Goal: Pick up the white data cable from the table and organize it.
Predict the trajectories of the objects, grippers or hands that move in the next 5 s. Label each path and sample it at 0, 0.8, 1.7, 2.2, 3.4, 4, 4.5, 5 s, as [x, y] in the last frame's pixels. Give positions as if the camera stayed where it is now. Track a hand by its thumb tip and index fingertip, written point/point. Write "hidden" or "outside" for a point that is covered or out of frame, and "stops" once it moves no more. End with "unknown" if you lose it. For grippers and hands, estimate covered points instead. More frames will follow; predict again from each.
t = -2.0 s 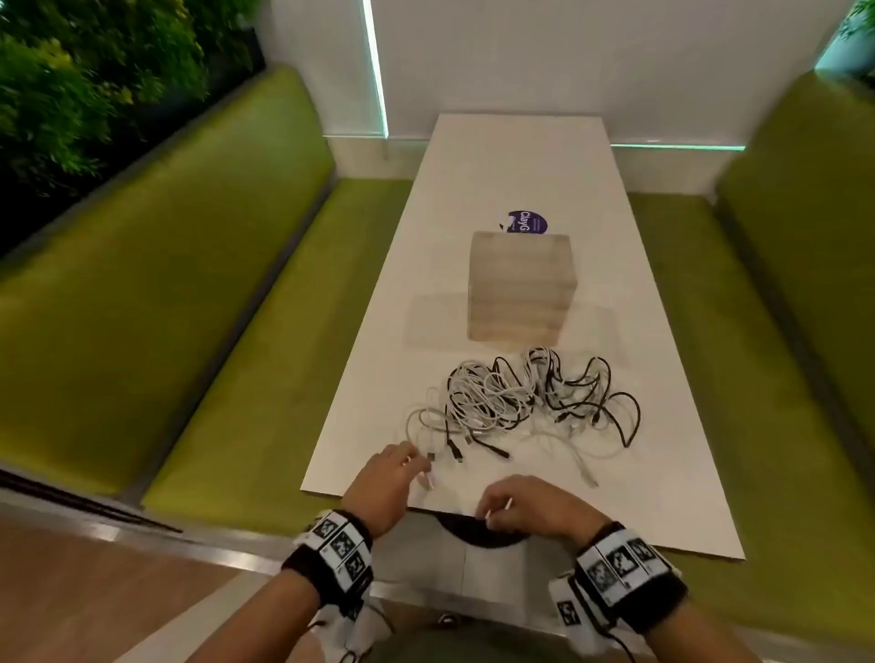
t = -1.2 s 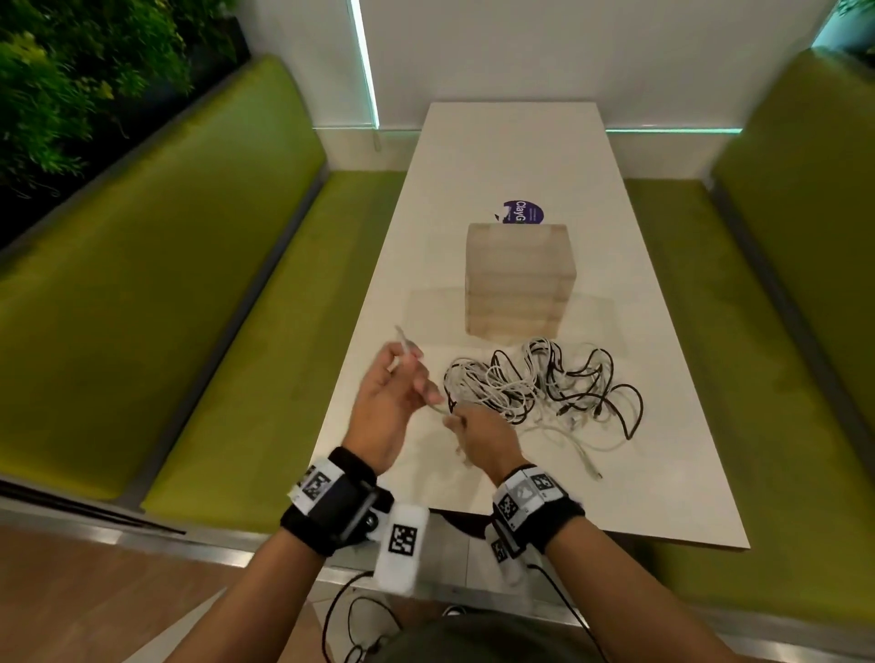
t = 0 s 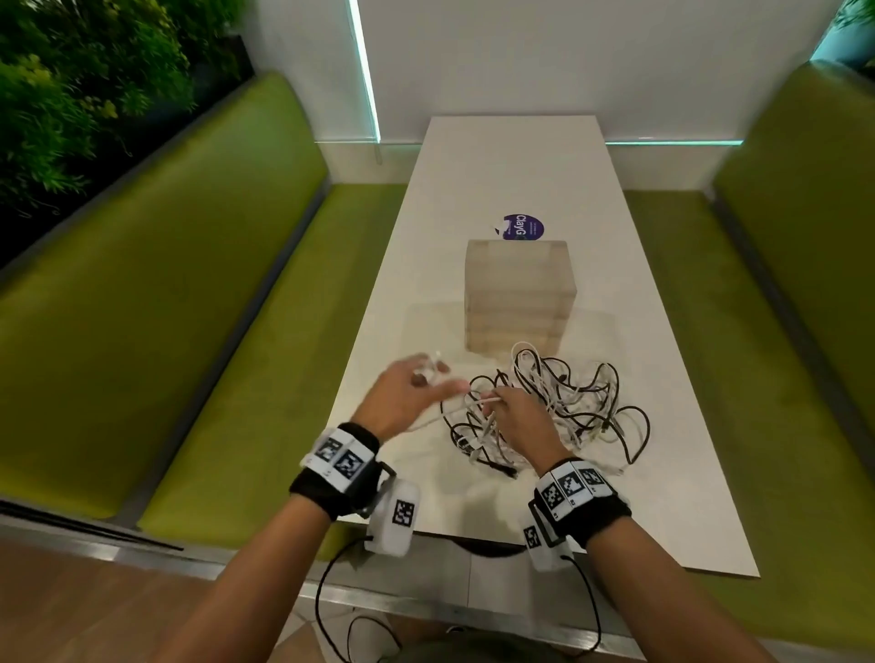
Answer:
white data cable bunch: [437, 376] [444, 363] [439, 327] [476, 341] [438, 444] [477, 490] [423, 471] [402, 484]
left hand: [469, 380]/[451, 376] [482, 370]/[450, 384] [477, 327]/[446, 345] [495, 334]/[484, 361] [423, 391]/[449, 421] [466, 458]/[473, 493] [406, 381]/[437, 397] [411, 403]/[428, 417]
right hand: [493, 401]/[479, 413] [497, 371]/[490, 386] [526, 364]/[524, 390] [501, 395]/[506, 398] [488, 568]/[487, 574] [484, 482]/[469, 464] [508, 607]/[492, 589] [458, 448]/[449, 436]

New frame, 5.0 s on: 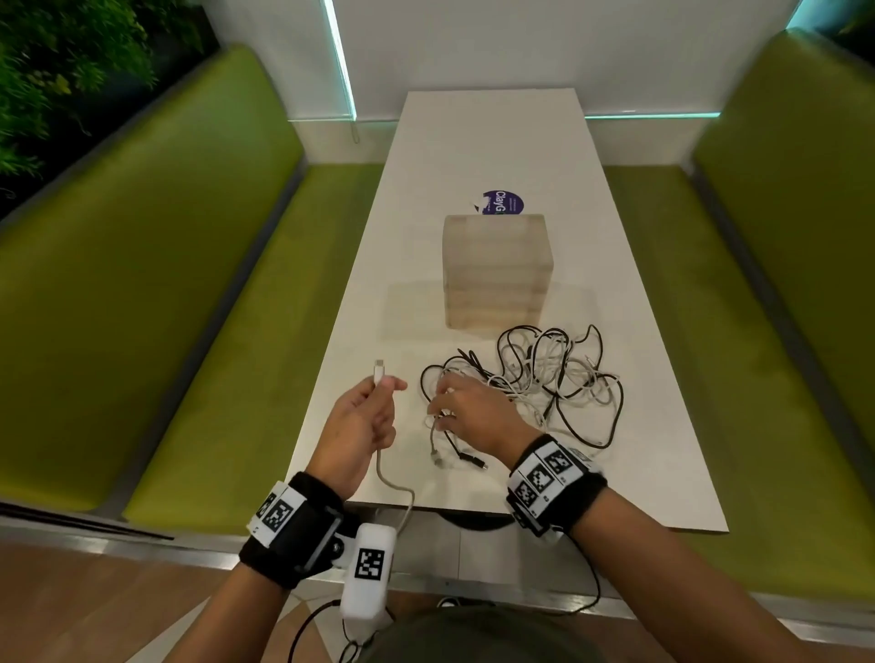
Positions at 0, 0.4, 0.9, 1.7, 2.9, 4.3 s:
white data cable bunch: [380, 458] [408, 432] [418, 420] [394, 317] [382, 243] [472, 338]
tangle of black and white cables: [526, 385] [532, 378] [532, 380] [521, 389] [512, 382] [506, 389]
left hand: [387, 378]/[405, 391] [398, 371]/[425, 381] [394, 334]/[409, 343] [396, 295]/[409, 310] [383, 249]/[383, 268] [494, 331]/[476, 359]
right hand: [438, 422]/[429, 411] [434, 418]/[429, 411] [447, 400]/[450, 414] [479, 365]/[477, 377] [504, 337]/[498, 349] [495, 333]/[480, 326]

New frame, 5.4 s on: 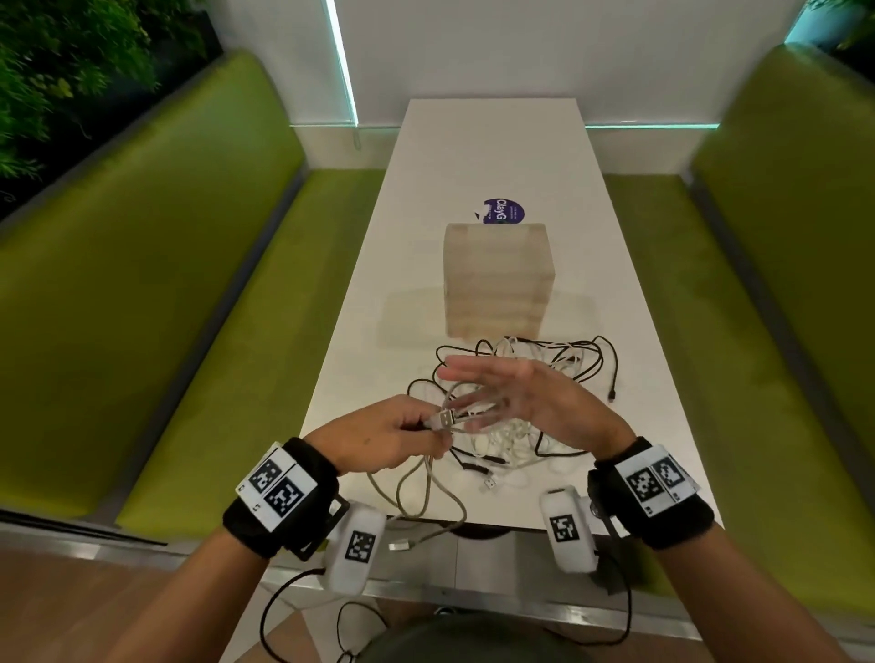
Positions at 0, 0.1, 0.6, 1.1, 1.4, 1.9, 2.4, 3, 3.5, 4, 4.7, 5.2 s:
white data cable bunch: [424, 472] [424, 472] [388, 451] [397, 454] [404, 465] [425, 456] [472, 414] [461, 388] [413, 369] [464, 342] [429, 317] [483, 352]
tangle of black and white cables: [517, 403] [517, 403] [517, 403] [514, 400] [515, 401] [519, 398] [526, 417] [535, 399] [508, 393] [515, 398] [498, 398] [516, 400]
left hand: [445, 438]/[441, 454] [444, 444]/[437, 457] [389, 352]/[388, 381] [401, 373]/[416, 397] [414, 389]/[426, 414] [432, 380]/[451, 392] [486, 372]/[503, 370] [462, 328]/[485, 342] [391, 285]/[412, 296] [488, 348]/[481, 341] [438, 295]/[451, 312] [502, 350]/[490, 373]
right hand: [499, 369]/[451, 362] [467, 402]/[450, 378] [464, 516]/[459, 533] [513, 468]/[493, 461] [502, 482]/[488, 467] [495, 419]/[483, 414] [495, 358]/[493, 352] [473, 377]/[478, 378] [507, 362]/[503, 348] [484, 357]/[482, 356] [493, 355]/[489, 361] [486, 351]/[485, 342]

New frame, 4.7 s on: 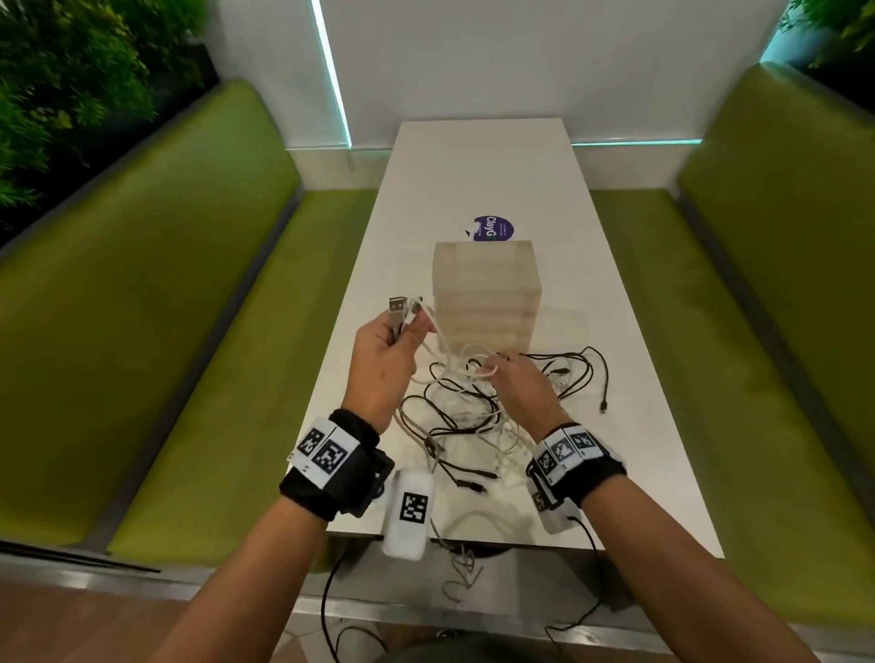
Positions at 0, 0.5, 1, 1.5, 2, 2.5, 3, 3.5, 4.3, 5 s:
white data cable bunch: [414, 335] [470, 368] [382, 358] [445, 362] [424, 351] [361, 350] [409, 443] [370, 418] [386, 429] [396, 409]
left hand: [423, 313]/[436, 330] [488, 365]/[477, 389] [390, 314]/[390, 339] [458, 356]/[448, 380] [430, 333]/[435, 349] [360, 317]/[353, 335] [442, 416]/[418, 426] [370, 356]/[382, 343] [410, 361]/[414, 356] [397, 351]/[412, 355]
right hand: [482, 370]/[479, 376] [475, 366]/[473, 357] [499, 374]/[509, 374] [478, 367]/[472, 366] [492, 372]/[498, 371] [501, 391]/[502, 389] [473, 401]/[454, 375] [474, 505]/[475, 492] [503, 491]/[487, 484] [508, 412]/[491, 417]

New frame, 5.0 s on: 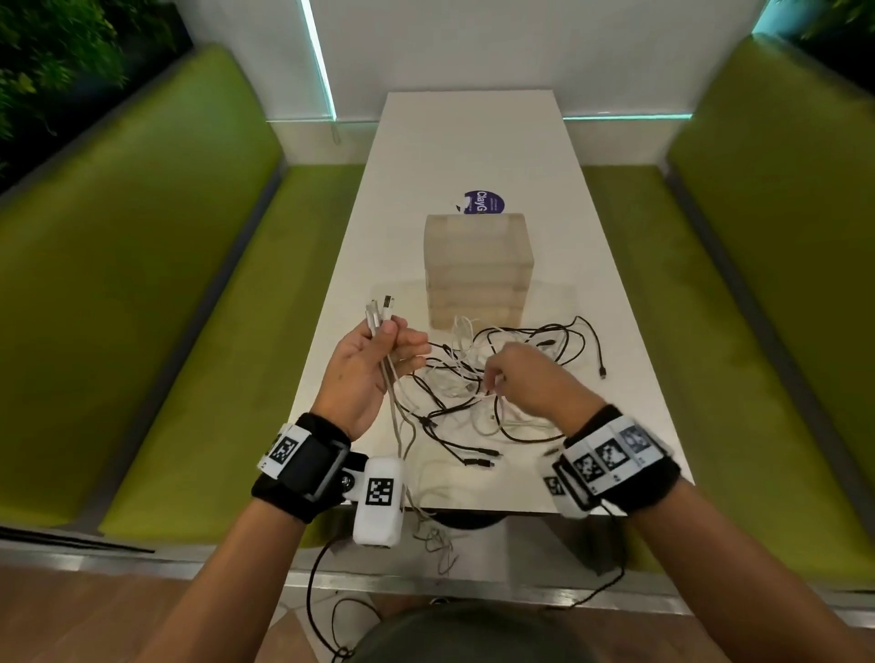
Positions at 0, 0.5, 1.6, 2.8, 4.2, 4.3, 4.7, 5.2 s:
white data cable bunch: [391, 380] [454, 371] [362, 347] [382, 357] [445, 326] [434, 311] [373, 322] [305, 318]
left hand: [390, 323]/[407, 326] [454, 323]/[474, 316] [322, 251]/[336, 261] [385, 268]/[382, 285] [452, 329]/[449, 341] [444, 311]/[442, 326] [362, 270]/[365, 289] [255, 247]/[253, 257]
right hand: [502, 384]/[485, 389] [458, 330]/[467, 310] [499, 342]/[497, 353] [481, 346]/[487, 354] [462, 325]/[462, 327] [470, 333]/[478, 341] [514, 340]/[527, 352] [528, 367]/[526, 360]

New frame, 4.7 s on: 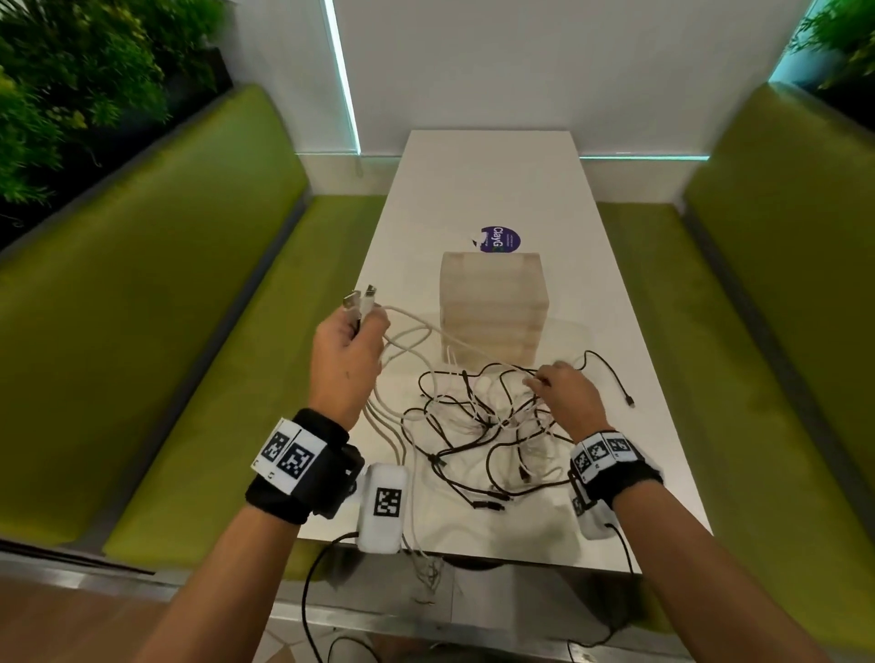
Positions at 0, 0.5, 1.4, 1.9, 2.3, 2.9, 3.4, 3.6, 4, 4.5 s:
white data cable bunch: [387, 362] [320, 356] [398, 478] [365, 441] [373, 441] [390, 443] [430, 408] [443, 406] [468, 396] [402, 371]
tangle of black and white cables: [492, 427] [499, 430] [495, 446] [495, 446] [495, 446] [496, 434] [504, 438] [508, 438] [508, 444] [493, 437]
left hand: [379, 310]/[381, 329] [277, 286]/[275, 297] [417, 374]/[418, 385] [370, 340]/[373, 343] [362, 328]/[358, 345] [391, 346]/[388, 362] [439, 349]/[459, 363] [453, 349]/[473, 358] [477, 352]/[497, 349] [376, 294]/[390, 305]
right hand: [527, 380]/[540, 392] [541, 408]/[538, 400] [432, 430]/[421, 437] [460, 584]/[454, 585] [491, 482]/[475, 478] [541, 435]/[535, 429] [522, 367]/[520, 371] [526, 351]/[526, 354] [486, 364]/[498, 353] [496, 396]/[499, 415]

